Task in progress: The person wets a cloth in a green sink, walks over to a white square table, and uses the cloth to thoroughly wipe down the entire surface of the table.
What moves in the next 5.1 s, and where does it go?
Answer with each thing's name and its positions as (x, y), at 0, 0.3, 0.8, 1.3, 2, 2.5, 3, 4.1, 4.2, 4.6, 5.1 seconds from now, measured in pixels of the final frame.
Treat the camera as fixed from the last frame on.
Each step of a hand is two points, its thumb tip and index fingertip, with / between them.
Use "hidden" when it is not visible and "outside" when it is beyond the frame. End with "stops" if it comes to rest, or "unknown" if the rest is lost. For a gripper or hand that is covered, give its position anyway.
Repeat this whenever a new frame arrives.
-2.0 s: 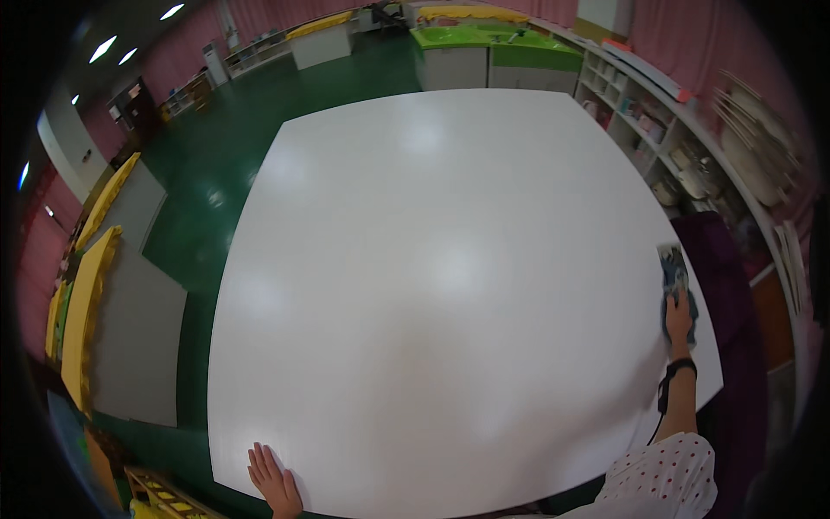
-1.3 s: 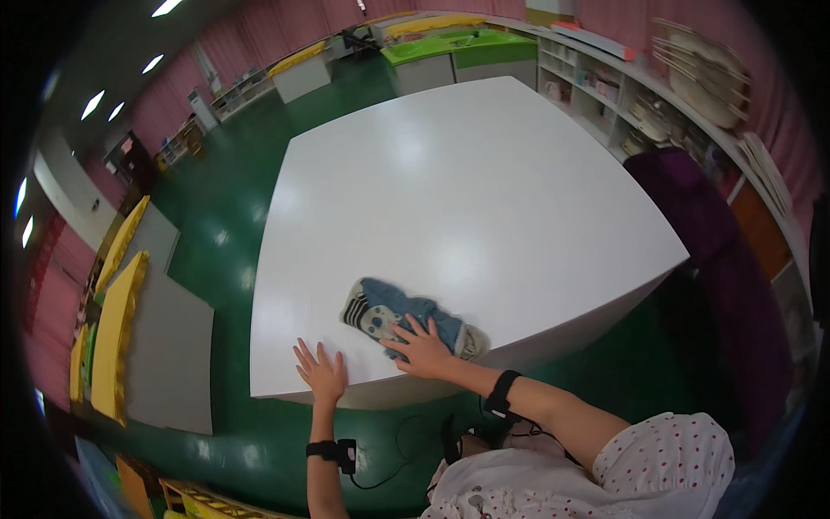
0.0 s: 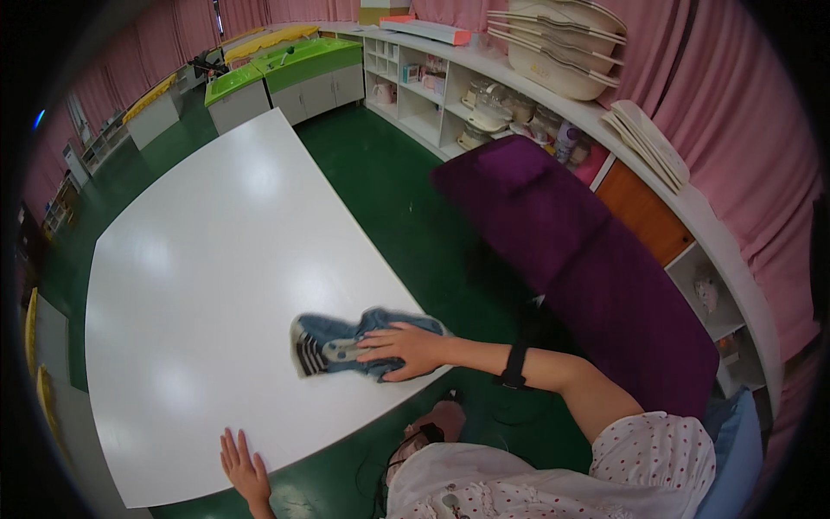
blue cloth with a bear pattern: (366, 345) (346, 295) (369, 338) (352, 336) (331, 263) (315, 405) (258, 161) (248, 190) (245, 207) (252, 291) (178, 299)
left hand: (254, 456)/(240, 435) (262, 455)/(234, 441) (386, 412)/(351, 419) (403, 402)/(377, 426) (416, 402)/(400, 423) (419, 399)/(406, 419) (425, 403)/(417, 419) (444, 418)/(455, 408) (443, 416)/(452, 405) (444, 404)/(450, 390) (435, 411)/(444, 402)
right hand: (388, 378)/(361, 359) (375, 317)/(351, 300) (413, 371)/(390, 374) (384, 339)/(354, 343) (368, 273)/(342, 287) (313, 392)/(300, 414) (255, 171)/(246, 166) (260, 206)/(238, 200) (264, 227)/(237, 229) (267, 264)/(260, 288) (195, 319)/(176, 316)

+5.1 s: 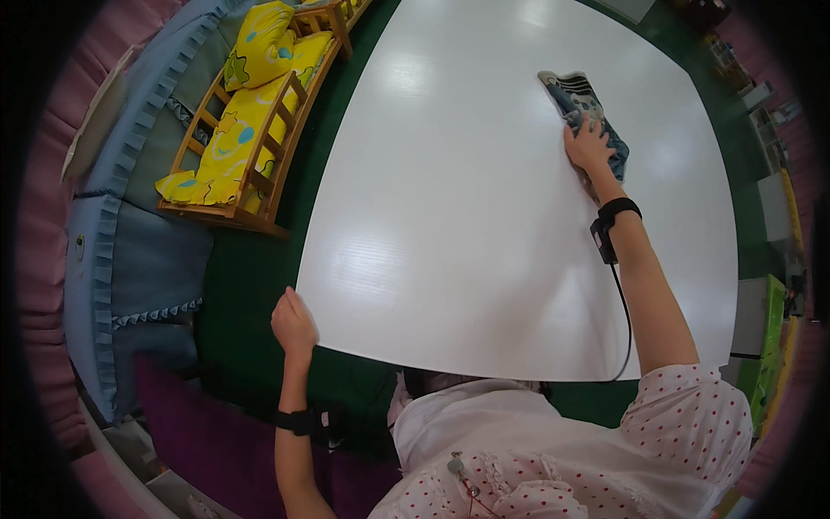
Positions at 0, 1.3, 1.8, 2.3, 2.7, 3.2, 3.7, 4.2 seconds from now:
blue cloth with a bear pattern: (589, 127) (506, 73) (692, 251) (624, 271) (575, 307) (648, 292) (692, 324) (612, 291)
left hand: (291, 287)/(299, 302) (287, 301)/(295, 322) (283, 299)/(290, 318) (272, 289)/(279, 300) (276, 288)/(262, 278) (499, 319)/(516, 291) (467, 319)/(476, 291) (482, 346)/(492, 315)
right hand: (559, 135)/(573, 116) (498, 76)/(505, 63) (683, 255)/(696, 256) (575, 293)/(588, 260) (558, 352)/(555, 329) (644, 324)/(653, 303) (673, 320)/(688, 310) (612, 335)/(603, 320)

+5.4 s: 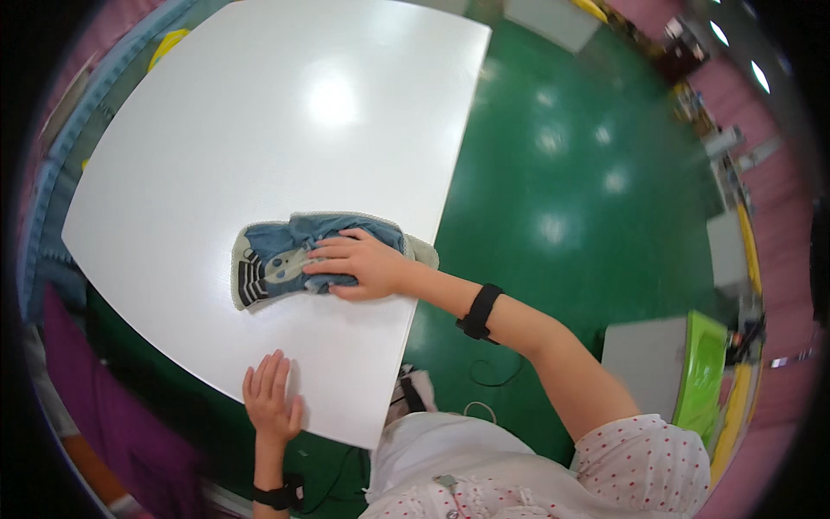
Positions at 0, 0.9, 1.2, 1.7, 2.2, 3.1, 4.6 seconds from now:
blue cloth with a bear pattern: (322, 256) (425, 112) (428, 113) (434, 111) (360, 236) (284, 212) (283, 421)
left hand: (295, 402)/(283, 365) (310, 480)/(304, 498) (324, 461)/(318, 481) (325, 453)/(317, 473) (325, 447)/(312, 446) (328, 454)/(314, 447) (328, 441)/(308, 460)
right hand: (344, 287)/(318, 266) (437, 121)/(433, 107) (438, 114)/(435, 103) (434, 129)/(433, 112) (382, 270)/(356, 272) (300, 204)/(293, 182) (330, 434)/(321, 455)

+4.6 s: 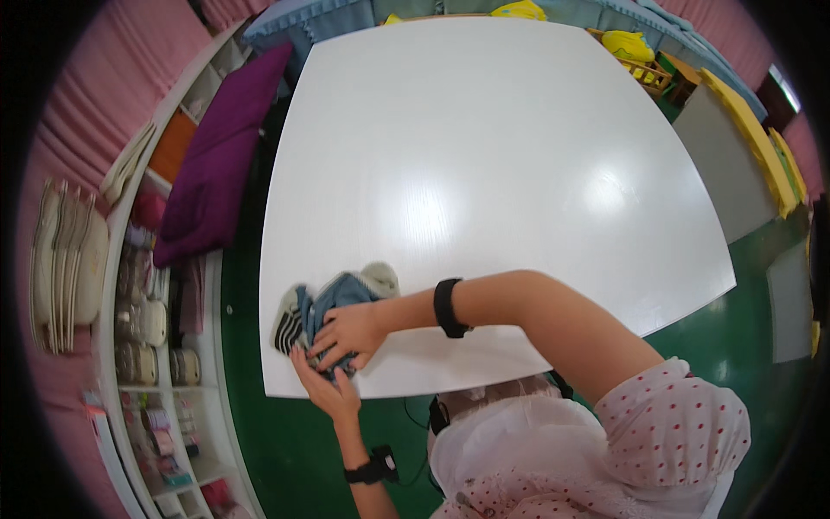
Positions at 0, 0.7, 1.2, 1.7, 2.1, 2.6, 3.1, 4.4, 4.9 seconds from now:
blue cloth with a bear pattern: (331, 315) (509, 109) (700, 271) (373, 312) (314, 230) (483, 89) (658, 186) (735, 350) (763, 397)
left hand: (338, 376)/(300, 362) (328, 392)/(305, 376) (336, 385)/(316, 367) (339, 385)/(311, 369) (372, 343)/(348, 308) (398, 303)/(382, 269) (402, 291)/(391, 256) (736, 343)/(746, 330) (769, 393)/(768, 395)
right hand: (347, 375)/(314, 374) (531, 123)/(535, 112) (685, 289)/(693, 273) (404, 335)/(368, 341) (312, 230)/(296, 221) (495, 97)/(494, 83) (646, 185)/(652, 172) (754, 356)/(754, 346) (684, 461)/(684, 459)

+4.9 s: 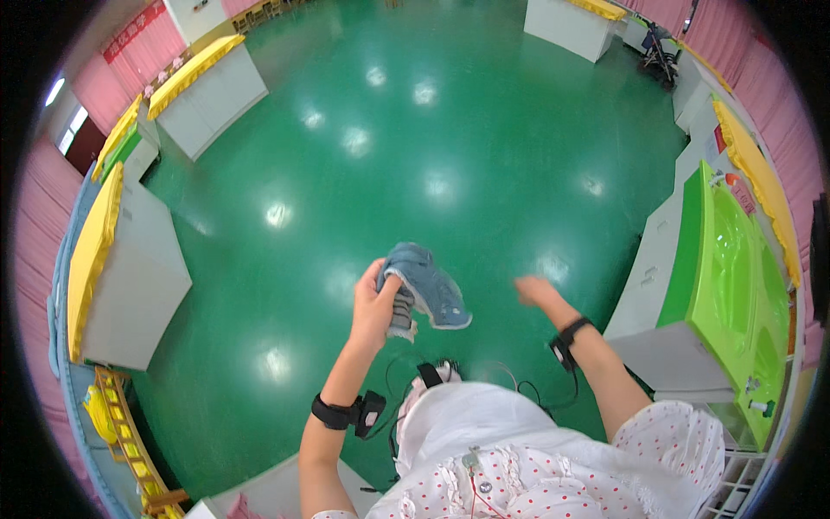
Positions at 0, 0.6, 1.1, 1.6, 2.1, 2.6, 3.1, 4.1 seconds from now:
blue cloth with a bear pattern: (420, 289) (480, 130) (501, 69) (532, 38) (524, 16) outside outside outside
left hand: (405, 272)/(407, 262) (464, 121)/(455, 119) (502, 53)/(498, 42) (511, 31)/(514, 25) (503, 14)/(504, 10) outside outside outside
right hand: (521, 298)/(516, 290) (596, 246)/(599, 242) (509, 93)/(503, 86) (555, 50)/(557, 50) (545, 21)/(543, 20) (533, 2)/(533, 1) outside outside

